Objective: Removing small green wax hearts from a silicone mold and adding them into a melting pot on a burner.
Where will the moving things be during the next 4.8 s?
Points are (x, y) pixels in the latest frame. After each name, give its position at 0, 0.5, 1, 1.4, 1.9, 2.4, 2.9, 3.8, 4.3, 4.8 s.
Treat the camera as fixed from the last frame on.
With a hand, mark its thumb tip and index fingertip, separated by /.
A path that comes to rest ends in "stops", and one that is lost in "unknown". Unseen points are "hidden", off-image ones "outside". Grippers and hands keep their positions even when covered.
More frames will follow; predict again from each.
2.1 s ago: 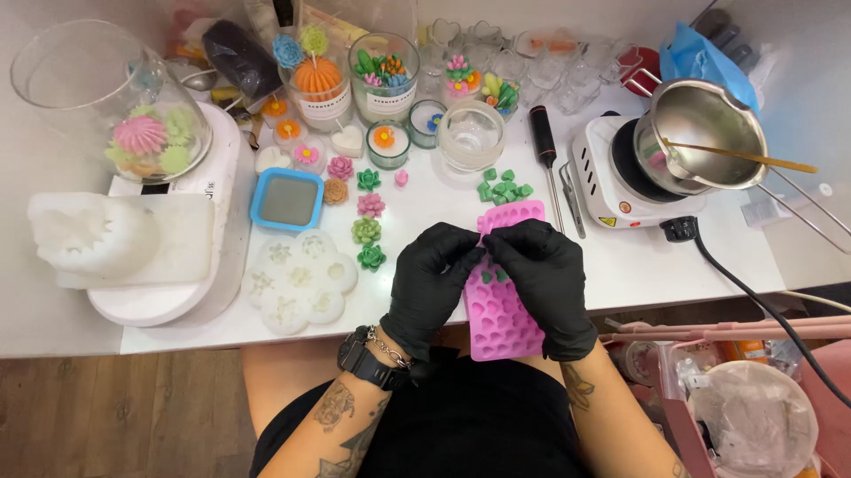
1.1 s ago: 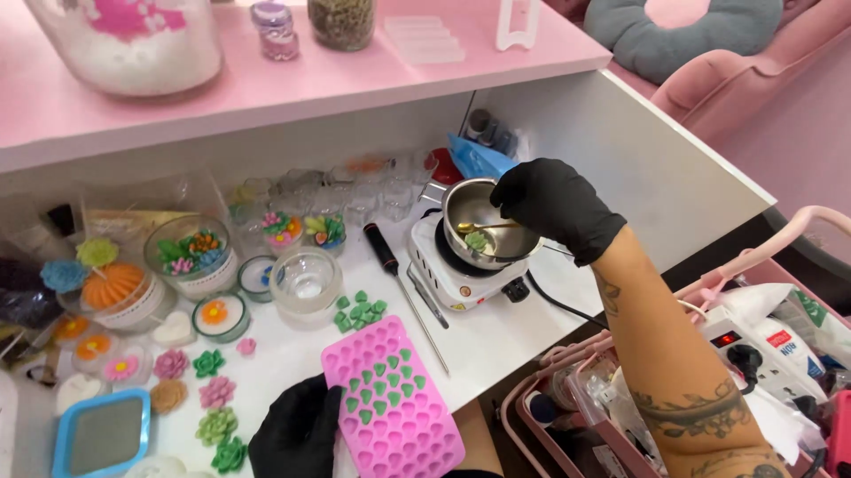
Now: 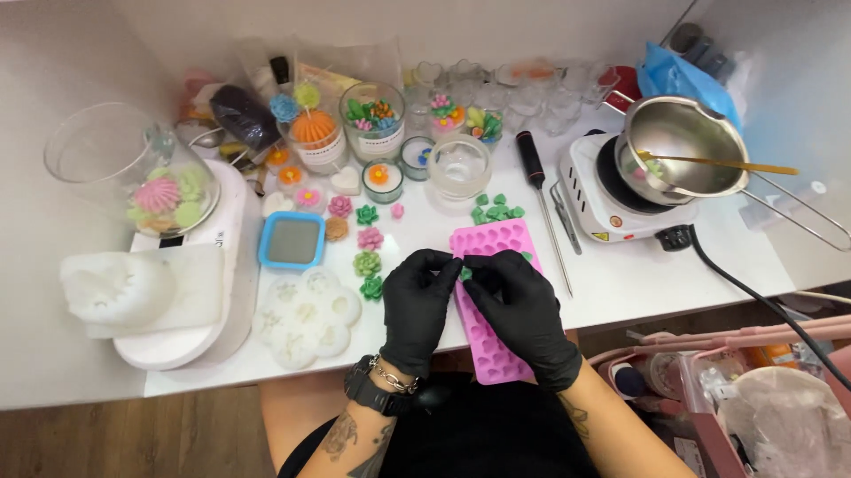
small green wax heart: (465, 274) (468, 268) (509, 219) hidden hidden hidden hidden hidden hidden hidden
left hand: (457, 265)/(453, 263) (457, 265)/(451, 261) (450, 265)/(443, 257) (460, 278)/(443, 256) (446, 272)/(422, 244) (466, 277)/(452, 271) (478, 280)/(456, 270) (468, 272)/(453, 261) (462, 267)/(445, 256) (457, 279)/(442, 257)
right hand: (470, 285)/(471, 258) (465, 284)/(470, 260) (507, 239)/(501, 227) (492, 225)/(494, 201) (479, 277)/(472, 262) (490, 277)/(490, 262) (483, 285)/(486, 256) (510, 248)/(511, 225) (502, 216)/(498, 190) (487, 274)/(481, 261)

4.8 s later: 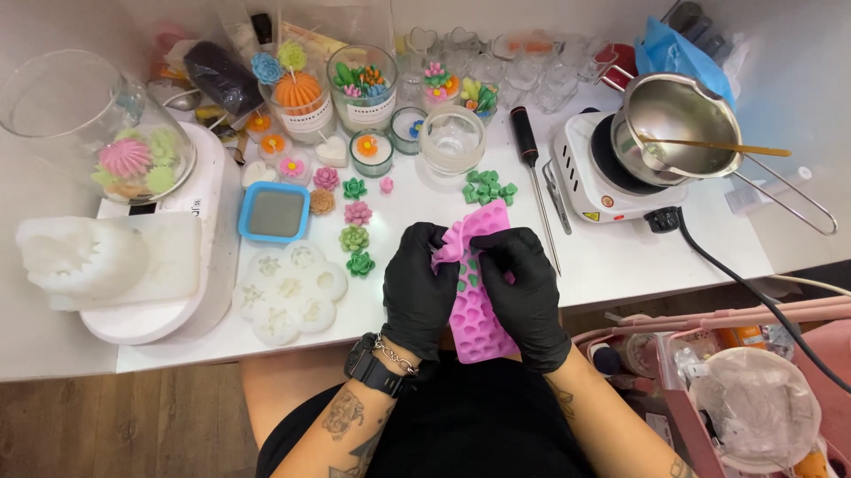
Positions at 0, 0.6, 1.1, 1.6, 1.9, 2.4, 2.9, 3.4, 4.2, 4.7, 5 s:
small green wax heart: hidden (481, 262) (526, 223) hidden hidden hidden hidden hidden hidden hidden hidden
small green wax heart: hidden hidden hidden hidden hidden (480, 253) (486, 258) (527, 176) hidden hidden hidden
left hand: (455, 262)/(440, 240) (461, 263)/(446, 234) (460, 263)/(445, 228) (468, 257)/(442, 236) (476, 261)/(443, 235) (467, 256)/(439, 230) (464, 263)/(447, 235) (476, 264)/(445, 236) (453, 253)/(441, 240) (458, 257)/(448, 251) (460, 254)/(443, 255)
right hand: (485, 258)/(480, 244) (468, 278)/(478, 244) (505, 242)/(513, 218) (498, 190)/(502, 168) (501, 251)/(493, 239) (490, 260)/(492, 245) (476, 274)/(484, 245) (519, 186)/(522, 169) (478, 264)/(476, 250) (480, 261)/(481, 249) (472, 269)/(483, 249)

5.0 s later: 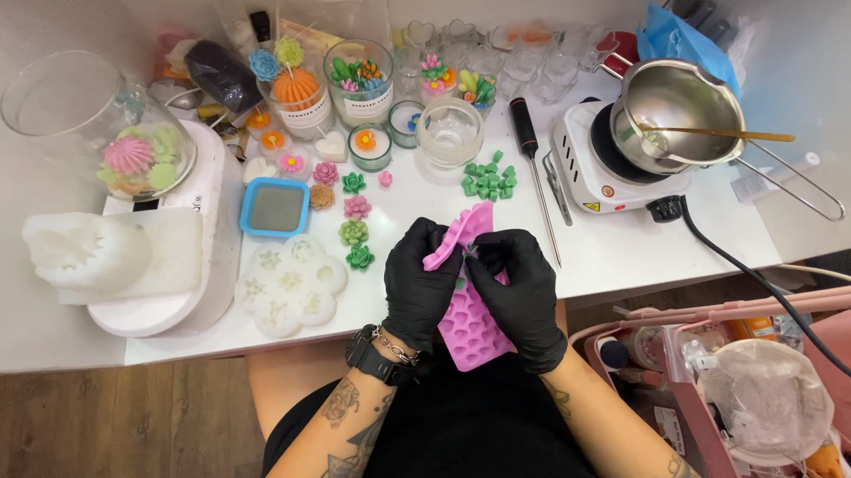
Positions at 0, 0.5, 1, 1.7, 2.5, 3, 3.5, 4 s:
pink silicone heart mold: (468, 289) (473, 287) (484, 281) (474, 285) (470, 280) (468, 289) stops
left hand: (459, 247)/(442, 248) (457, 250)/(442, 246) (459, 247)/(450, 207) (461, 254)/(457, 222) (452, 243)/(445, 220) (472, 250)/(451, 234) stops
right hand: (472, 262)/(483, 241) (483, 259)/(485, 238) (504, 174)/(504, 152) (484, 256)/(485, 233) (498, 255)/(499, 221) (487, 251)/(489, 236) (478, 265)/(482, 237) (492, 259)/(491, 237)

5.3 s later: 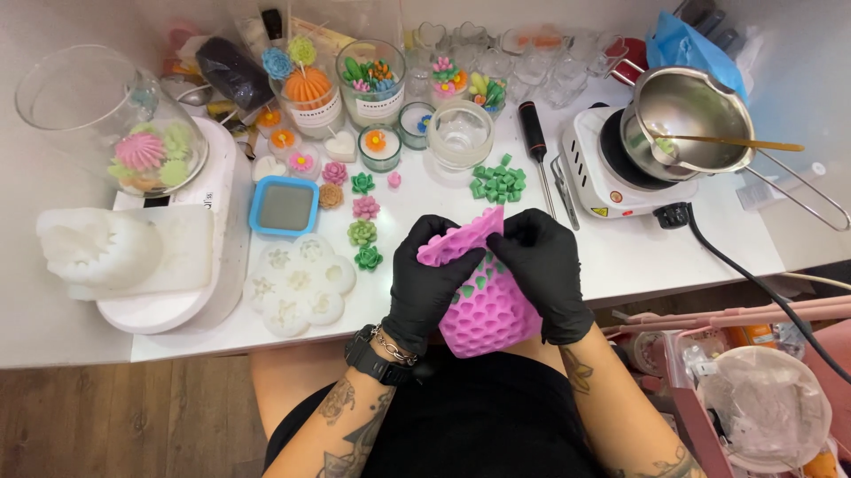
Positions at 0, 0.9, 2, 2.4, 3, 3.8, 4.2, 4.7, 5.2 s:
left hand: (480, 253)/(459, 236) (461, 253)/(447, 230) (463, 269)/(448, 238) (451, 256)/(444, 241) (454, 255)/(445, 244) (467, 272)/(456, 245) (467, 275)/(450, 248) (466, 275)/(451, 247) (459, 272)/(449, 238)
right hand: (492, 241)/(505, 238) (471, 276)/(474, 250) (520, 189)/(525, 169) (488, 179)/(487, 154) (524, 275)/(522, 261) (477, 281)/(478, 251) (477, 286)/(477, 256) (476, 289)/(478, 257) (476, 280)/(482, 256)

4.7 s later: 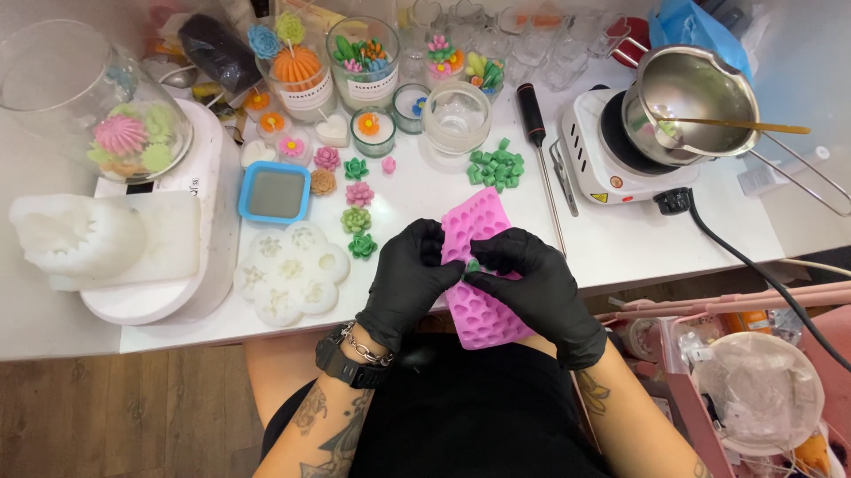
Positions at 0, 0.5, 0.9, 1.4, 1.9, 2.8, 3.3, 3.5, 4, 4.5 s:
small green wax heart: (472, 266) (474, 263) (494, 241) hidden hidden hidden hidden hidden hidden hidden
left hand: (462, 267)/(446, 238) (454, 264)/(444, 228) (451, 263)/(448, 222) (468, 265)/(451, 223) (458, 249)/(447, 228) (473, 263)/(449, 229) (467, 267)/(458, 231) (463, 266)/(456, 230) (474, 267)/(455, 229) (468, 252)/(452, 241)
right hand: (472, 282)/(474, 248) (471, 272)/(478, 247) (493, 255)/(493, 235) (516, 202)/(512, 186) (490, 262)/(488, 245) (483, 270)/(483, 236) (479, 276)/(480, 243) (481, 274)/(482, 252) (500, 177)/(505, 156) (497, 261)/(497, 242)

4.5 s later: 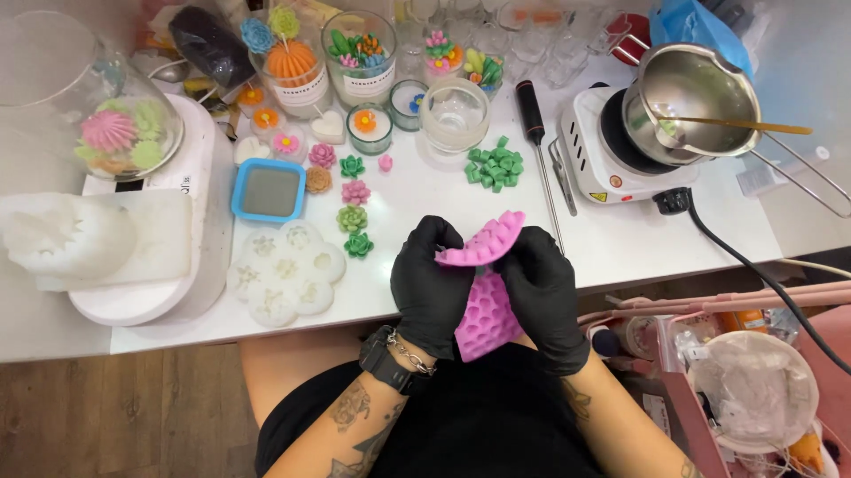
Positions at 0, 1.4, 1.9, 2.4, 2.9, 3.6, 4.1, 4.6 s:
pink silicone heart mold: (484, 284) (481, 267) (481, 269) (480, 266) (475, 271) (480, 262) (473, 265) (468, 269)
left hand: (471, 252)/(455, 241) (481, 264)/(464, 225) (477, 256)/(460, 222) (470, 241)/(458, 222) (464, 241)/(462, 223) (461, 234)/(451, 209) (451, 229)/(444, 211) (451, 272)/(439, 246)
right hand: (500, 262)/(501, 242) (512, 176)/(511, 154) (503, 264)/(499, 247) (508, 265)/(502, 249) (491, 269)/(501, 242) (520, 163)/(533, 149) (502, 255)/(499, 234) (468, 287)/(466, 251)

